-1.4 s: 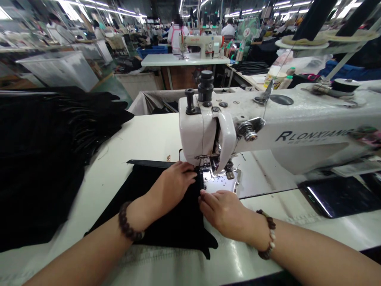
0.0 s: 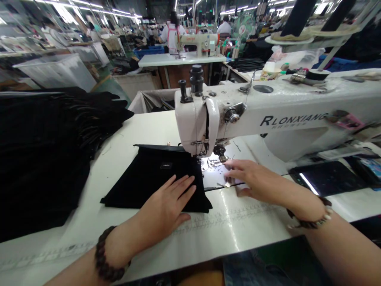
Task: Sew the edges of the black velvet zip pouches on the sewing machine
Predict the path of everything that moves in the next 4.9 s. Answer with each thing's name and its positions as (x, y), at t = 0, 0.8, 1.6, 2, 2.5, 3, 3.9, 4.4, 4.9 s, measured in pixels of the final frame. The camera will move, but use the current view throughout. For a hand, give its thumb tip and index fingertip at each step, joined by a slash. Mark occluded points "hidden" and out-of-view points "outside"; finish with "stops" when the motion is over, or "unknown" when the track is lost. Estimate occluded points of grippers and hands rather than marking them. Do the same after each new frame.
metal swing-away seam guide: (228, 176) (216, 166) stops
left hand: (191, 213)/(196, 188) (182, 166)/(184, 167) (196, 204)/(204, 204) (203, 209)/(209, 207) (202, 215)/(207, 209) (202, 216)/(206, 209) (204, 214)/(207, 211) (204, 216)/(207, 211) (198, 211)/(206, 206)
right hand: (236, 186)/(223, 177) (211, 197)/(200, 192) (212, 214)/(209, 213) (214, 215)/(216, 222) (217, 221)/(215, 223) (218, 223)/(215, 222) (213, 228)/(212, 221) (216, 231)/(211, 218) (212, 220)/(207, 209)

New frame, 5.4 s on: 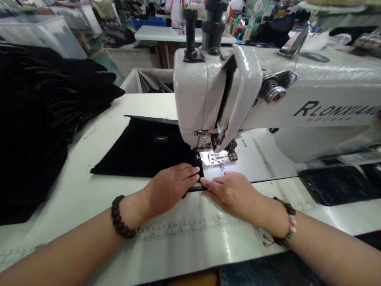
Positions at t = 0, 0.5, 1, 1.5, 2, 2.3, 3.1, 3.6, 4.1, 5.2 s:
black velvet zip pouch: (154, 149) (151, 135) (150, 135) (149, 136) (143, 223) (164, 245) (164, 247) (168, 249) (167, 253) (165, 247)
left hand: (191, 181)/(198, 178) (192, 159)/(196, 160) (192, 156)/(196, 158) (192, 156)/(195, 156) (186, 176)/(195, 168) (197, 183)/(200, 170) outside outside outside outside
right hand: (203, 191)/(201, 182) (200, 179)/(201, 172) (200, 179)/(201, 173) (200, 180)/(201, 173) (202, 179)/(204, 175) (206, 176)/(206, 173) outside outside outside outside

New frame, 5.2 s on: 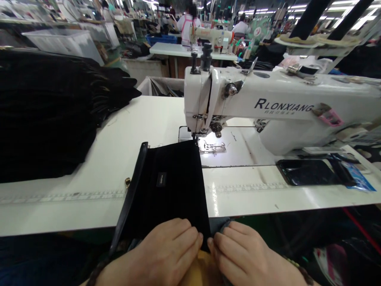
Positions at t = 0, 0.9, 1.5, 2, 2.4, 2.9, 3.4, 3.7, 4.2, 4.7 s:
black velvet zip pouch: (168, 189) (170, 148) (169, 131) (167, 123) (167, 121) (156, 178) (156, 174) (158, 170) (161, 148) (161, 143)
left hand: (191, 251)/(204, 242) (190, 174)/(194, 177) (189, 149)/(191, 156) (189, 140)/(192, 144) (182, 134)/(184, 136) (186, 205)/(194, 192) (186, 200)/(200, 188) (189, 191)/(199, 181) (188, 162)/(196, 160) (189, 156)/(194, 154)
right hand: (221, 257)/(214, 257) (204, 184)/(203, 186) (201, 158)/(198, 156) (201, 157)/(199, 156) (202, 157)/(201, 157) (211, 205)/(200, 193) (215, 200)/(199, 192) (210, 188)/(201, 187) (202, 162)/(202, 168) (206, 159)/(217, 163)

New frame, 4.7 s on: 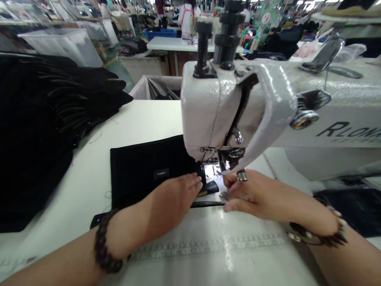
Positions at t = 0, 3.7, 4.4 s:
metal swing-away seam guide: (225, 191) (242, 184) (242, 184)

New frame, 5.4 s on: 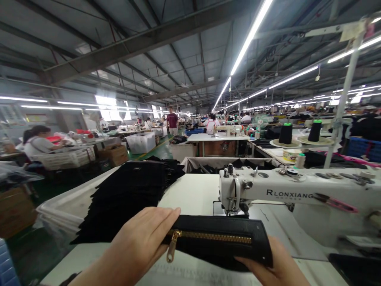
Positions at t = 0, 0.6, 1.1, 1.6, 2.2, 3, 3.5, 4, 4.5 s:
black velvet zip pouch: (214, 245) (209, 267) (205, 282) outside outside (223, 285) (212, 282) (209, 272) (204, 268)

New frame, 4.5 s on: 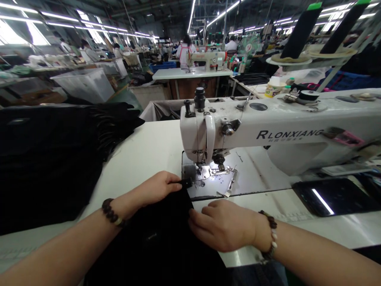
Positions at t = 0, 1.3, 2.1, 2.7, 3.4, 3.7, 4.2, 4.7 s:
black velvet zip pouch: (158, 242) (172, 203) (166, 204) (160, 197) (162, 188) stops
metal swing-away seam guide: (232, 180) (232, 180) (232, 180) (232, 180) (229, 187) (214, 172) (219, 175) (219, 175)
left hand: (183, 185)/(181, 192) (195, 158)/(199, 162) unknown
right hand: (197, 224)/(196, 224) (203, 197)/(201, 201) (203, 200)/(200, 204) (205, 194)/(202, 195) (232, 194)/(225, 186) (209, 178)/(217, 174) (211, 215)/(210, 207) (212, 223)/(205, 216)

